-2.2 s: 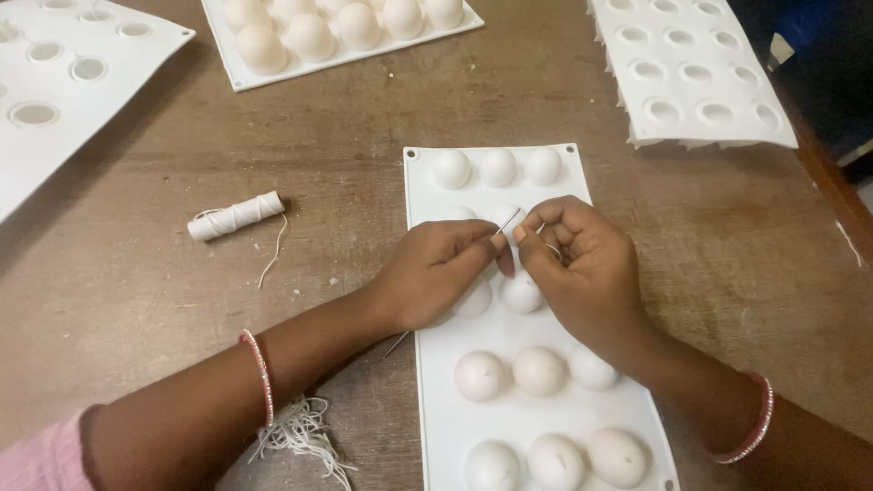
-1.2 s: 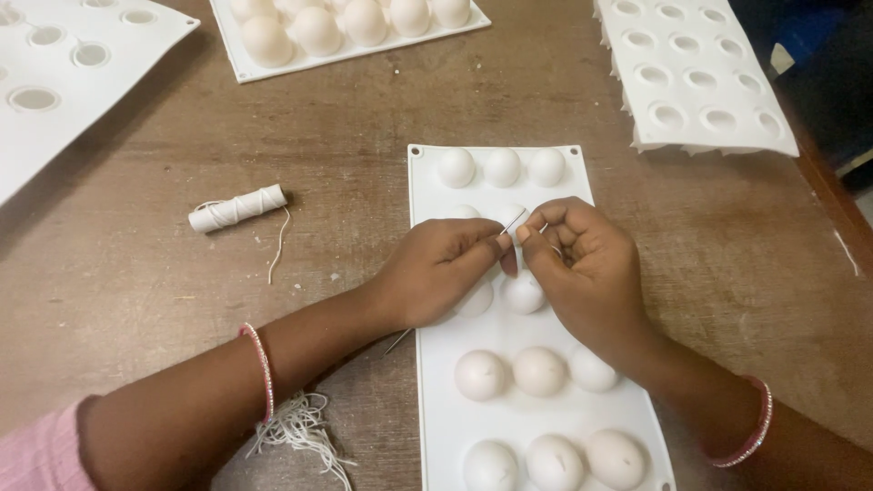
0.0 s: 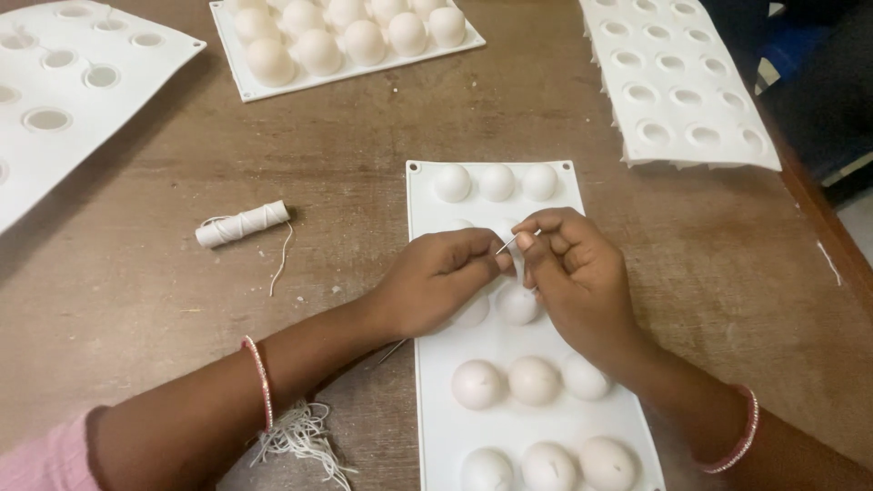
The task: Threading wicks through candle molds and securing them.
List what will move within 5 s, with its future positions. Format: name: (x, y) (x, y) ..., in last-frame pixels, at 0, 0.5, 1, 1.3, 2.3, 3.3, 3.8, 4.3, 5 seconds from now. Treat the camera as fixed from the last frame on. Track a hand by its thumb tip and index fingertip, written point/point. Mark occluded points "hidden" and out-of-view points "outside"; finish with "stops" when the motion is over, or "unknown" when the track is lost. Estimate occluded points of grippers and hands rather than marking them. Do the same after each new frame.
long metal needle: (498, 252) (459, 287) (503, 254) (625, 199) (667, 240) (647, 252) (637, 263) (579, 273) (596, 260)
short white wick: (536, 235) (504, 239) (564, 225) (730, 164) (745, 191) (719, 216) (677, 243) (573, 262) hidden
left hand: (500, 263)/(505, 274) (498, 243)/(494, 251) (494, 246)/(496, 261) (496, 256)/(500, 270) (570, 312)/(560, 281) (565, 306)/(551, 293) (568, 307)/(554, 295) (565, 308)/(546, 296) (577, 303)/(573, 284)
right hand: (524, 242)/(518, 234) (518, 247)/(510, 247) (577, 206)/(569, 208) (768, 126)/(745, 136) (788, 146)/(789, 149) (778, 171)/(790, 166) (717, 221)/(725, 210) (592, 237)/(591, 230) (604, 203)/(599, 195)

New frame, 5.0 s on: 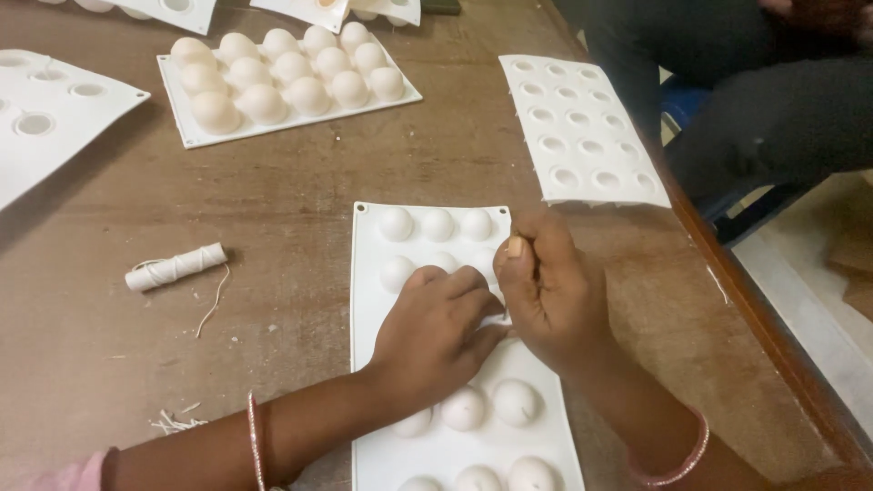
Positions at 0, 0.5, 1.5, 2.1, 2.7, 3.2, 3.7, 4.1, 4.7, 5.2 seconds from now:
long metal needle: (510, 293) (496, 278) (477, 257) (462, 308) (458, 297) (467, 304) (557, 317) (560, 311) hidden hidden
short white wick: hidden hidden (470, 282) (443, 293) (442, 293) (468, 325) (465, 326) (450, 307) (447, 292) (451, 294)
left hand: (501, 334)/(498, 316) (501, 326)/(496, 304) (497, 299)/(467, 294) (523, 341)/(482, 306) (517, 319)/(478, 306) (516, 321)/(472, 307) (513, 322)/(471, 307) (509, 317)/(474, 305) (496, 299)/(473, 284) (501, 305)/(469, 278)
right hand: (514, 242)/(511, 235) (484, 241)/(481, 239) (517, 316)/(496, 306) (520, 329)/(507, 323) (551, 323)/(545, 339) (569, 323)/(571, 337) (578, 320)/(575, 334) (584, 314)/(579, 328) (563, 291)/(591, 308) (493, 280)/(484, 272)

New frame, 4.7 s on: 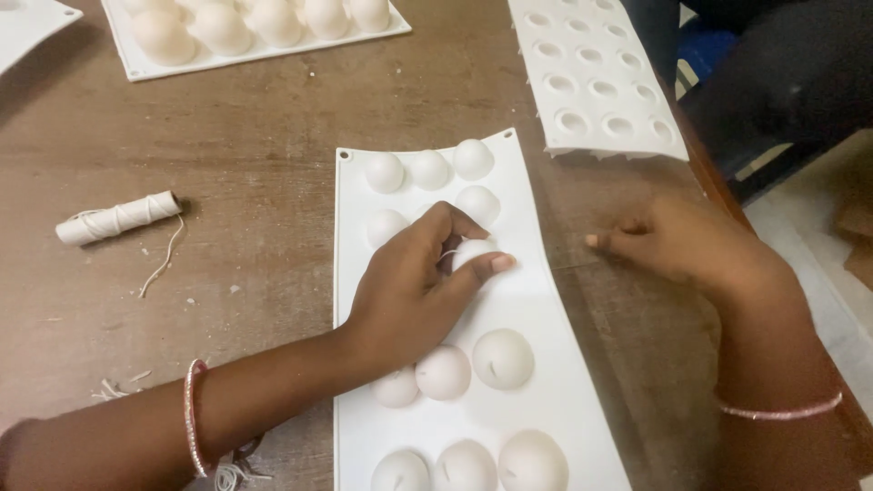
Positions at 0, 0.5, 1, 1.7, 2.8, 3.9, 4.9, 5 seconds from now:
white silicone mold with egg-shaped domes: (447, 316) (451, 313) (460, 305) (467, 307) (465, 299) (452, 305) (455, 309) (456, 311)
left hand: (505, 263)/(478, 245) (511, 271)/(474, 238) (519, 308)/(486, 200) (512, 278)/(480, 237) (514, 283)/(480, 238) (490, 274)/(476, 257) (480, 278)/(478, 269) (478, 279)/(478, 270)
right hand: (577, 254)/(607, 273) (500, 240)/(490, 232) (499, 224)/(490, 216) (468, 295)/(462, 283) (482, 295)/(477, 285) (580, 294)/(584, 267) (592, 271)/(599, 255) (598, 266)/(608, 262)

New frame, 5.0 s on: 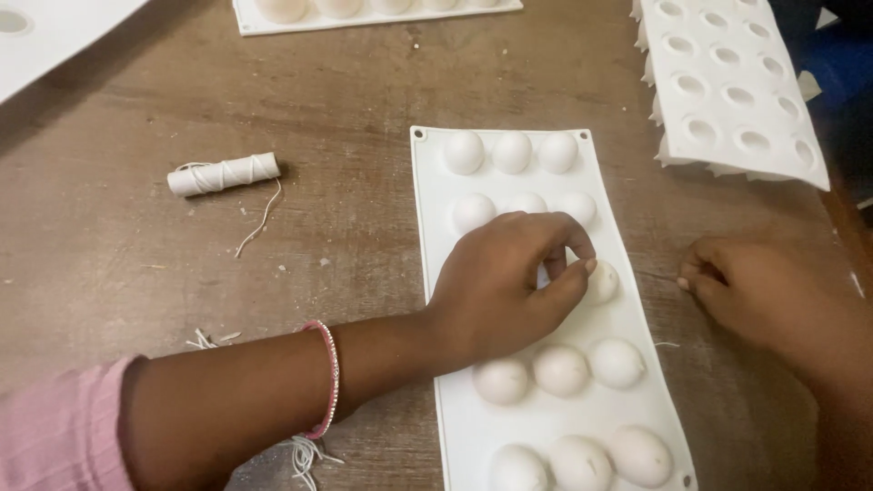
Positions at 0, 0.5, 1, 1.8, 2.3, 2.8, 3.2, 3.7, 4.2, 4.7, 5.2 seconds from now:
long metal needle: (652, 256) (697, 222) (651, 201) (647, 211) (655, 213) (557, 214) (568, 47) (258, 321) (330, 292) (314, 262) (281, 305)
bundle of cut white wicks: (304, 453) (304, 453) (304, 453) (304, 453) (304, 453) (304, 453) (304, 453) (251, 409) (347, 396) (349, 366) (348, 386)
left hand: (582, 274)/(579, 265) (585, 265)/(578, 257) (582, 269)/(580, 255) (581, 272)/(579, 259) (589, 271)/(582, 259) (595, 230)/(580, 232) (508, 136)/(511, 98) (232, 449)/(248, 356) (361, 352)/(351, 331) (330, 282)/(340, 306) (279, 363)/(268, 357)
right hand: (686, 280)/(696, 278) (746, 244)/(753, 254) (667, 273)/(683, 276) (687, 249)/(694, 256) (681, 268)/(701, 274) (585, 294)/(591, 289) (565, 267)/(569, 247) (562, 270)/(562, 257) (451, 381)/(442, 342) (404, 391)/(397, 378) (402, 405)/(398, 359)

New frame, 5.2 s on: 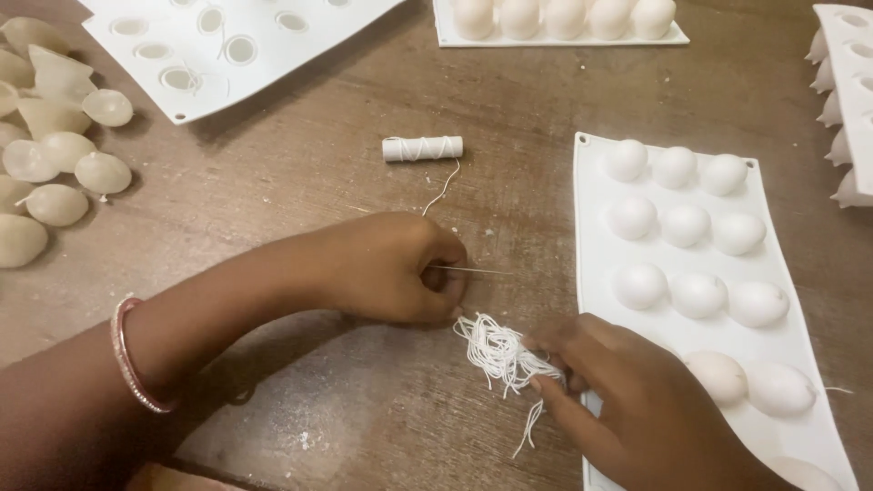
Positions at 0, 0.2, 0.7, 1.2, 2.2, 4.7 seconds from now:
long metal needle: (457, 269) (451, 271) (477, 278) (523, 290) (530, 324) (540, 343)
bundle of cut white wicks: (502, 352) (496, 352) (504, 359) (516, 383) (534, 400) (466, 388)
short white wick: hidden hidden hidden hidden (539, 363) (556, 374)
left hand: (448, 317)/(437, 311) (431, 317)/(433, 312) (460, 330)/(461, 324) (524, 342)/(520, 339) (523, 371)/(521, 364) (540, 367)/(526, 414)
right hand: (542, 386)/(539, 344) (548, 395)/(544, 369) (532, 397)/(533, 360) (544, 392)/(542, 385) (552, 389)/(535, 349) (581, 424)/(576, 343)

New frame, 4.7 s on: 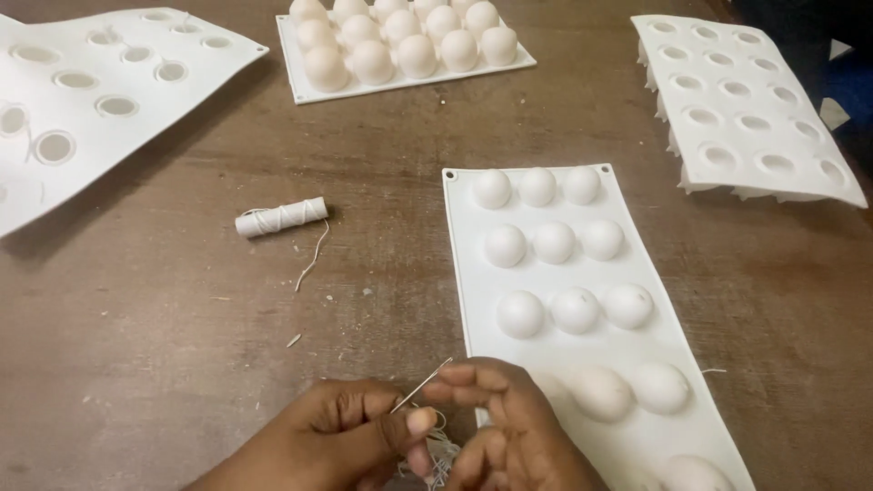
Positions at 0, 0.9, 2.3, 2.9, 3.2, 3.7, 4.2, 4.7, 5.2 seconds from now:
long metal needle: (416, 390) (551, 274) (558, 257) (565, 252) (557, 261) (564, 259) stops
short white wick: (436, 419) (564, 300) (565, 291) (553, 284) (561, 286) (586, 272) (603, 263) stops
left hand: (418, 416)/(412, 469) (547, 294)/(528, 311) (556, 271)/(550, 295) (549, 257)/(545, 286) (556, 280)/(548, 290) (545, 259)/(548, 292) (542, 266)/(545, 287) stops
right hand: (470, 461)/(466, 372) (576, 281)/(565, 285) (568, 304)/(560, 292) (568, 297)/(558, 295) (569, 302)/(561, 300) (584, 291)/(578, 284) (603, 272)/(607, 268) stops

